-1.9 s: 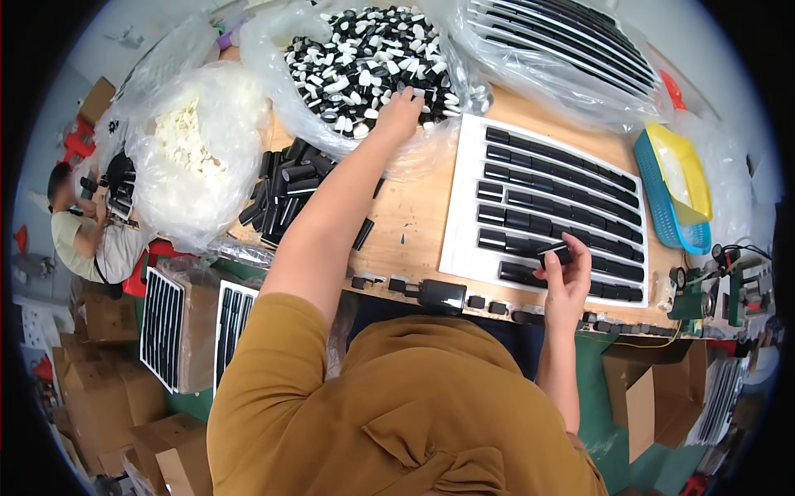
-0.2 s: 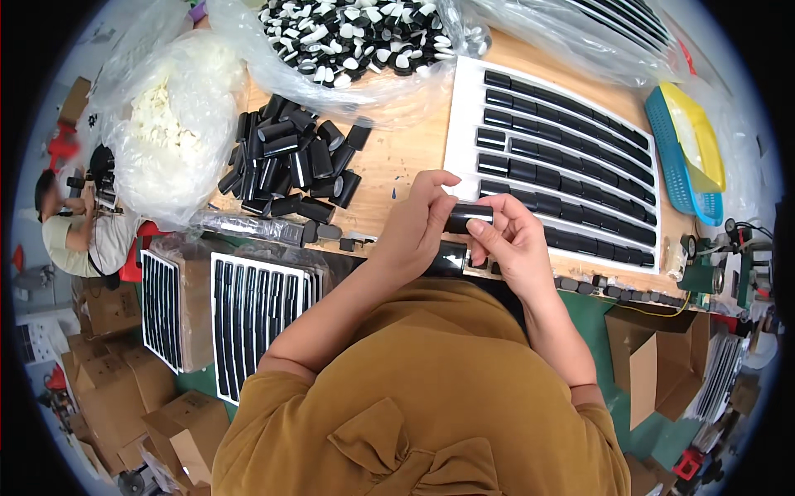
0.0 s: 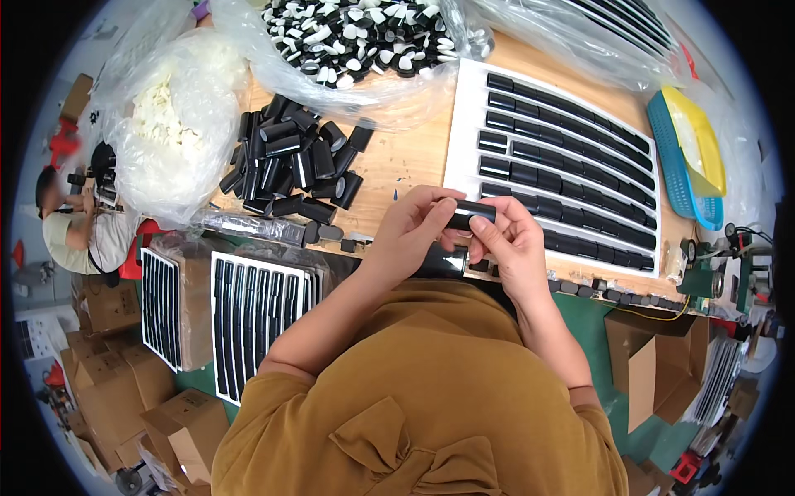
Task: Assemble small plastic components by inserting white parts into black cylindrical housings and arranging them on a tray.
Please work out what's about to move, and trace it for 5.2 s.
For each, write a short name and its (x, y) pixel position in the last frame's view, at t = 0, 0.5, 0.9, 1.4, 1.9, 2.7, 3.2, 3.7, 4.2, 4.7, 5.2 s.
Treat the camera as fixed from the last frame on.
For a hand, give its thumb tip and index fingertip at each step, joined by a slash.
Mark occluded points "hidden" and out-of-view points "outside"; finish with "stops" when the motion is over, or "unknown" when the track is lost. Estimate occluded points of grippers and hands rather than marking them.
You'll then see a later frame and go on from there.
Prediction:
black cylindrical housing: (471, 216) (469, 237) (477, 238) (470, 243) (434, 265) (312, 134) hidden hidden hidden hidden hidden
black cylindrical housing: (493, 195) (493, 195) (493, 195) (493, 195) (493, 195) (493, 195) (493, 195) (492, 198) (502, 185) (498, 197) (488, 214)
white insert with black base: (447, 211) (442, 233) (450, 233) (443, 241) hidden hidden hidden hidden hidden hidden hidden
white insert with black base: hidden hidden hidden hidden hidden hidden hidden hidden (431, 176) (461, 203) (457, 212)
left hand: (450, 209)/(456, 193) (438, 241)/(447, 218) (446, 243)/(456, 222) (443, 250)/(457, 232) (387, 164)/(447, 160) (311, 148)/(307, 140) (279, 112)/(268, 103) (400, 73)/(401, 66) (432, 190)/(430, 176) (455, 212)/(461, 181) (458, 223)/(466, 190)
right hand: (476, 220)/(476, 210) (473, 246)/(471, 230) (482, 248)/(478, 232) (475, 256)/(471, 240) (449, 273)/(441, 261) (484, 178)/(485, 165) (502, 207)/(507, 187) (497, 210)/(498, 188) (499, 195)/(506, 178) (504, 203)/(504, 182) (494, 224)/(496, 199)

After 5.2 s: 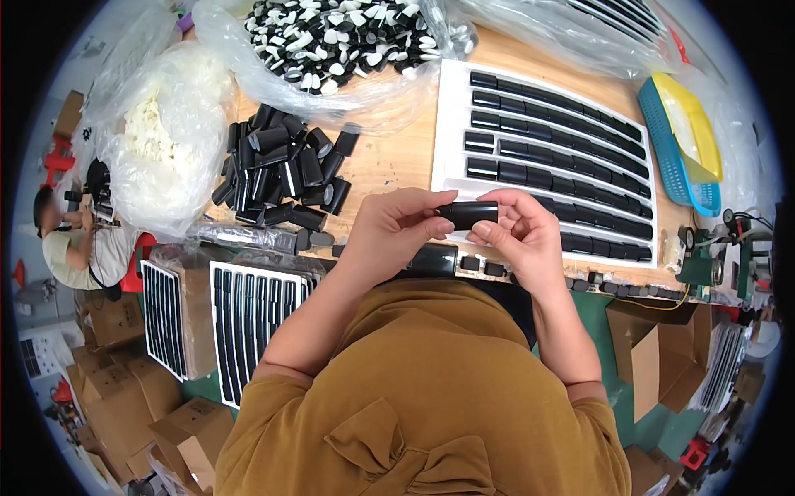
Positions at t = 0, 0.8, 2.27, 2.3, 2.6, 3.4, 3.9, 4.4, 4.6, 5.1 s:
black cylindrical housing: (473, 216) (437, 261) hidden hidden hidden hidden hidden hidden hidden hidden
black cylindrical housing: (482, 169) (482, 169) (482, 169) (482, 169) (481, 169) (499, 168) (494, 185) (482, 219) (483, 224) (424, 261)
white insert with black base: hidden hidden hidden hidden (379, 83) (420, 178) (450, 193) (447, 216) (448, 220) hidden
left hand: (446, 225)/(452, 192) (399, 164)/(451, 158) (375, 68)/(382, 61) (374, 69)/(381, 63) (380, 79)/(373, 80) (424, 194)/(423, 176) (446, 210)/(450, 184) (452, 229)/(454, 207) (455, 234)/(456, 212) (386, 148)/(450, 160)
right hand: (481, 225)/(483, 200) (441, 273)/(432, 252) (482, 179)/(485, 160) (482, 179)/(486, 161) (483, 180)/(488, 163) (504, 178)/(491, 161) (501, 183)/(501, 175) (489, 224)/(485, 207) (487, 230)/(482, 211) (444, 262)/(432, 249)

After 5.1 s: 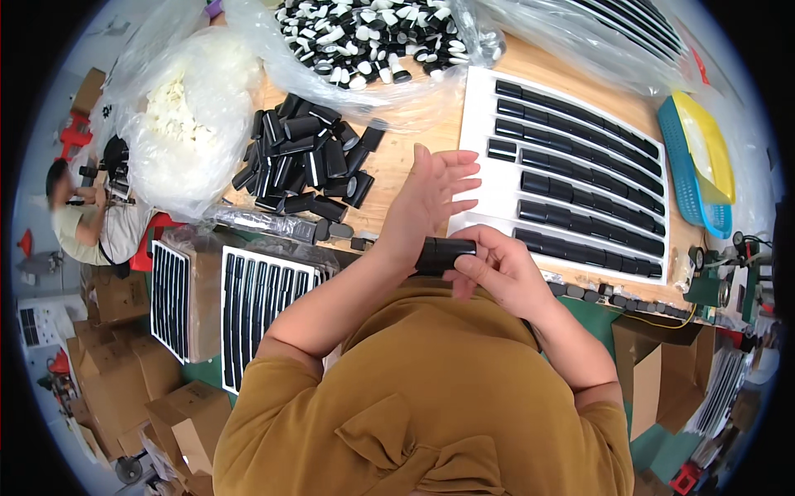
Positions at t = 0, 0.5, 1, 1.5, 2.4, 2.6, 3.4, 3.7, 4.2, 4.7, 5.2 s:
black cylindrical housing: (447, 254) (447, 251) (292, 135) hidden hidden hidden hidden hidden hidden hidden hidden
black cylindrical housing: (535, 159) (535, 159) (531, 152) (526, 145) (525, 198) (532, 203) (504, 224) (459, 253) (450, 178) (261, 129) hidden
short black plastic piece: (502, 150) (502, 150) (498, 145) (510, 148) (530, 153) stops
white insert with black base: hidden hidden hidden (399, 76) (488, 199) (487, 195) (478, 218) hidden hidden hidden hidden
left hand: (414, 144)/(474, 161) (428, 144)/(463, 156) (268, 135)/(267, 134) (390, 73)/(395, 68) (484, 209)/(490, 186) (478, 208)/(476, 185) (480, 233)/(482, 211) (433, 154)/(472, 156) (450, 173)/(452, 165) (252, 130)/(243, 126) (419, 68)/(412, 67)
right hand: (462, 260)/(451, 247) (455, 253)/(448, 241) (509, 160)/(489, 143) (524, 154)/(524, 136) (533, 196)/(526, 187) (535, 205)/(529, 191) (512, 227)/(509, 209) (470, 258)/(464, 244) (454, 200)/(452, 185) (509, 134)/(527, 122) (498, 133)/(520, 132)

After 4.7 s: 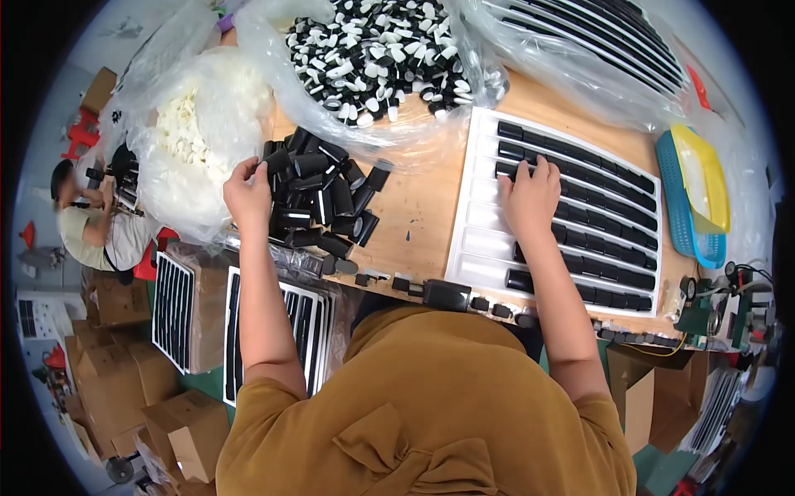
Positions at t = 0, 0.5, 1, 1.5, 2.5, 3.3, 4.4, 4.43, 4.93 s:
black cylindrical housing: (507, 170) (507, 170) (500, 169) (511, 196) (492, 209) (460, 248) hidden hidden hidden
white insert with black base: hidden hidden (425, 108) (476, 190) (466, 207) hidden hidden hidden hidden
left hand: (265, 163)/(255, 157) (426, 107)/(420, 105) (440, 121)/(427, 104) (470, 200)/(474, 183) (473, 215)/(478, 201) (421, 147)/(464, 155) (308, 129)/(302, 125) (325, 125)/(321, 121) (394, 121)/(380, 111)
right hand: (509, 176)/(527, 165) (499, 175)/(519, 175) (496, 178)/(516, 160) (511, 201)/(511, 186) (497, 220)/(497, 202) (468, 255)/(461, 253) (508, 156)/(525, 153) (508, 157)/(525, 153) (500, 160)/(520, 150)

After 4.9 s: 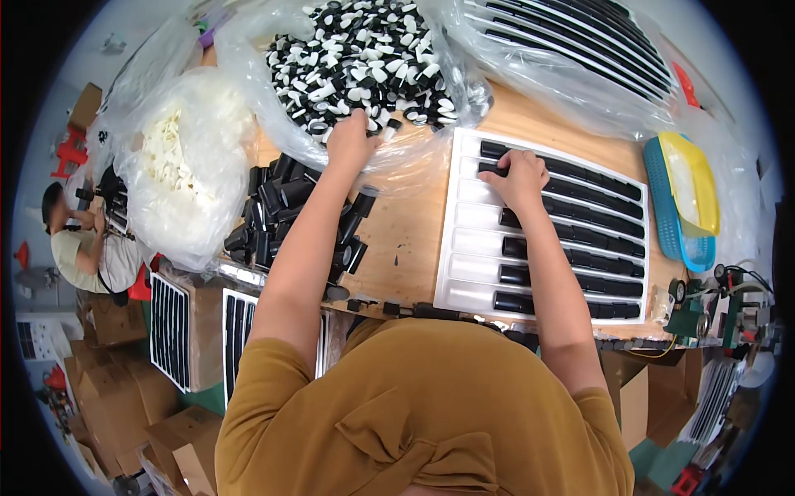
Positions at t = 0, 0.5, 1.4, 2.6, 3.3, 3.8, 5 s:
black cylindrical housing: (491, 170) (490, 172) (488, 171) (474, 228) (444, 272) (393, 194) hidden
white insert with black base: hidden (422, 179) (436, 193) (450, 227) hidden hidden hidden
left hand: (377, 141)/(362, 131) (411, 174)/(407, 164) (428, 200)/(428, 191) (447, 227)/(454, 217) (397, 182)/(447, 182) (370, 193)/(370, 180) (380, 137)/(364, 127)
right hand: (485, 176)/(505, 165) (486, 184)/(497, 168) (480, 177)/(503, 166) (481, 233)/(477, 220) (447, 281)/(442, 274) (455, 188)/(458, 176) (483, 150)/(507, 145)

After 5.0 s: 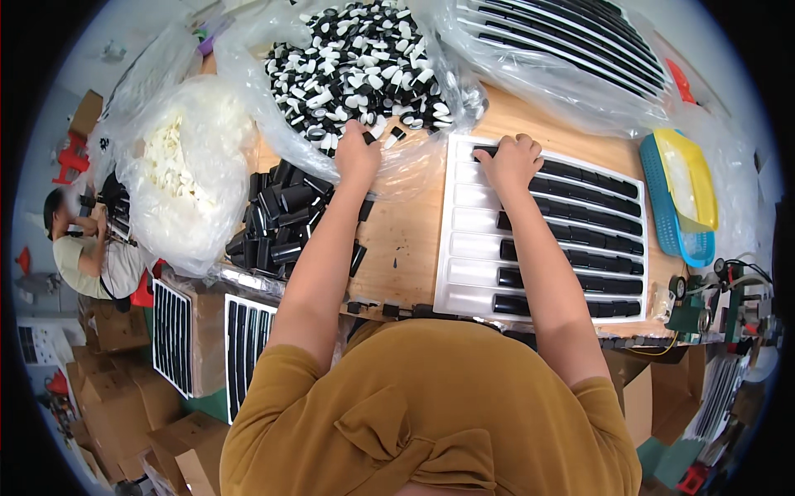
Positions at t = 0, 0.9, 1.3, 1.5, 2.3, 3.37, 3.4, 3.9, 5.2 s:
black cylindrical housing: (484, 153) (478, 206) (470, 218) (469, 222) (439, 276) hidden hidden hidden hidden
black cylindrical housing: (508, 304) (508, 304) (508, 304) (508, 304) (508, 304) (508, 304) (508, 304) (508, 304) (516, 255)
white insert with black base: (366, 138) (442, 205) (443, 217) (444, 220) hidden hidden hidden hidden hidden
left hand: (379, 142)/(363, 132) (436, 217)/(432, 194) (444, 233)/(443, 207) (447, 235)/(445, 208) (398, 183)/(448, 181) (364, 194)/(362, 178) (405, 222)/(406, 201) (454, 236)/(459, 204) (458, 240)/(462, 225)
right hand: (480, 154)/(503, 148) (481, 214)/(480, 199) (474, 229)/(472, 210) (475, 233)/(474, 213) (444, 284)/(440, 273) (510, 164)/(530, 157) (514, 166)/(535, 157) (561, 204)/(579, 188) (506, 270)/(512, 253)

